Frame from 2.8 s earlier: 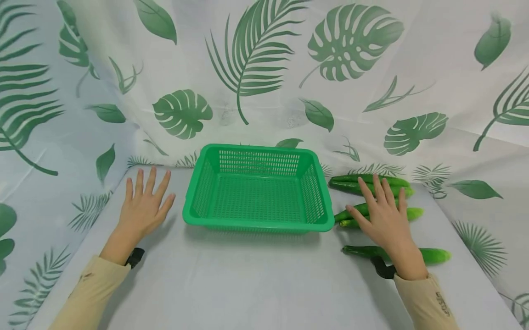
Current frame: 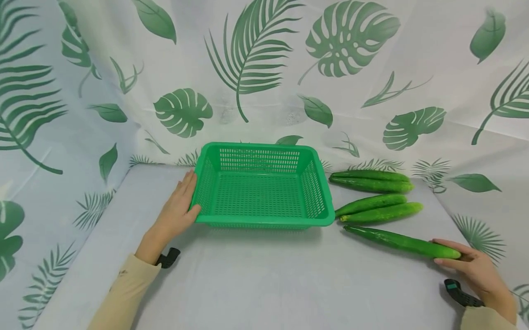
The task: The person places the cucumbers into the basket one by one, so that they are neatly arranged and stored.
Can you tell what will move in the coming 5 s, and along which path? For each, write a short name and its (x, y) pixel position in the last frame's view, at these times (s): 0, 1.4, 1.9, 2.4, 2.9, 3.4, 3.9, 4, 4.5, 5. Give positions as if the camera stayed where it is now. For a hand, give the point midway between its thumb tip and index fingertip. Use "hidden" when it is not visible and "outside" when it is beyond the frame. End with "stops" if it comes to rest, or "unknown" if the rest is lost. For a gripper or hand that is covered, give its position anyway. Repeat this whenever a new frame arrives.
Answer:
green cucumber: (403, 242) (394, 154) (331, 134) (274, 136) (261, 159) (256, 171) stops
right hand: (440, 246) (438, 162) (371, 136) (313, 139) (295, 158) (291, 170) (293, 166) (294, 162) (314, 146) (383, 147)

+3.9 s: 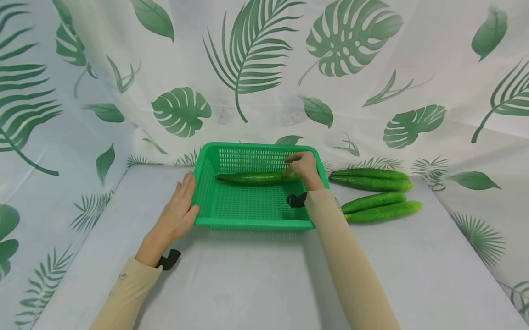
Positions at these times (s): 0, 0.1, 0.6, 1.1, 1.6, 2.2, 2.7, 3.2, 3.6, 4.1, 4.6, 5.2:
green cucumber with yellow tip: (383, 213) (383, 213) (383, 213) (383, 213) (383, 213) (383, 213) (381, 216) (383, 226) (382, 228) (386, 228) (391, 223) (399, 197)
right hand: (293, 166) (294, 162) (315, 145) (385, 146) (434, 178) (426, 196) (419, 204) (416, 217) (411, 223) (416, 227) (429, 223) (441, 203)

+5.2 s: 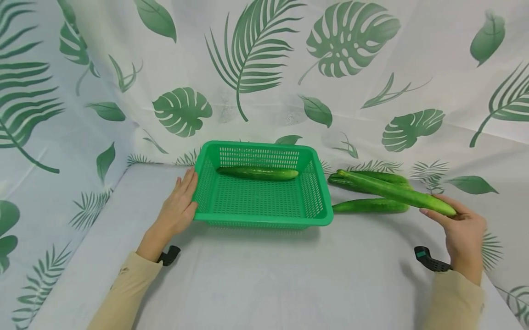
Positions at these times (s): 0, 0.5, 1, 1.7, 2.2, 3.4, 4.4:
green cucumber with yellow tip: (396, 192) (379, 169) (348, 147) (280, 139) (259, 162) (256, 181) (260, 183)
right hand: (436, 201) (418, 176) (387, 152) (318, 138) (291, 156) (292, 178) (302, 151)

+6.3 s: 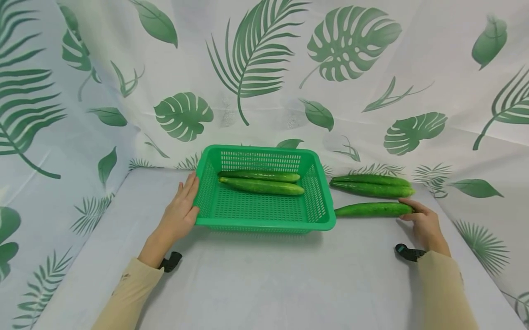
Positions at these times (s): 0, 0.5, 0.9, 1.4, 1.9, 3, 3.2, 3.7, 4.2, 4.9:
green cucumber: (374, 210) (374, 210) (376, 211) (384, 208) (395, 193) (359, 125) (336, 120) (282, 131) (262, 169) (262, 188)
right hand: (406, 205) (402, 207) (405, 210) (415, 209) (437, 198) (406, 134) (382, 127) (326, 133) (299, 165) (296, 178)

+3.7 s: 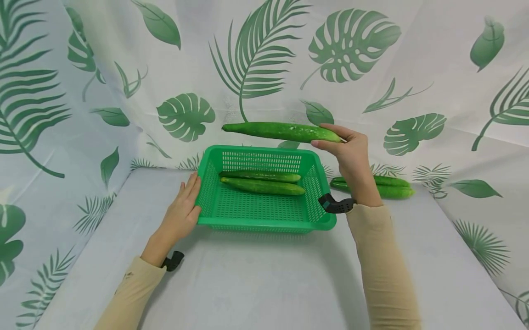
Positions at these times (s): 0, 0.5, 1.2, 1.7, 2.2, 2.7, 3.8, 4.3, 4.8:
green cucumber: (283, 131) (263, 169) (264, 187) (261, 195) (260, 204) stops
green cucumber: (382, 191) (382, 191) (382, 191) (382, 191) (382, 191) (382, 191) (382, 191) (370, 190) (372, 199)
right hand: (326, 133) (300, 165) (297, 178) (299, 184) (301, 179) (324, 167) (415, 180) (406, 194) (407, 206)

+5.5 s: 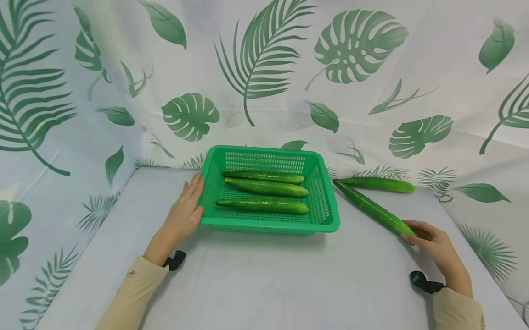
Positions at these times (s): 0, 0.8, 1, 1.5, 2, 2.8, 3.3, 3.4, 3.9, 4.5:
green cucumber: (374, 211) (376, 212) (376, 212) (377, 212) (390, 193) (346, 158) (284, 183) (279, 189) (272, 208) (265, 212)
right hand: (409, 227) (405, 224) (407, 223) (410, 223) (427, 206) (389, 169) (329, 184) (321, 189) (305, 206) (305, 209)

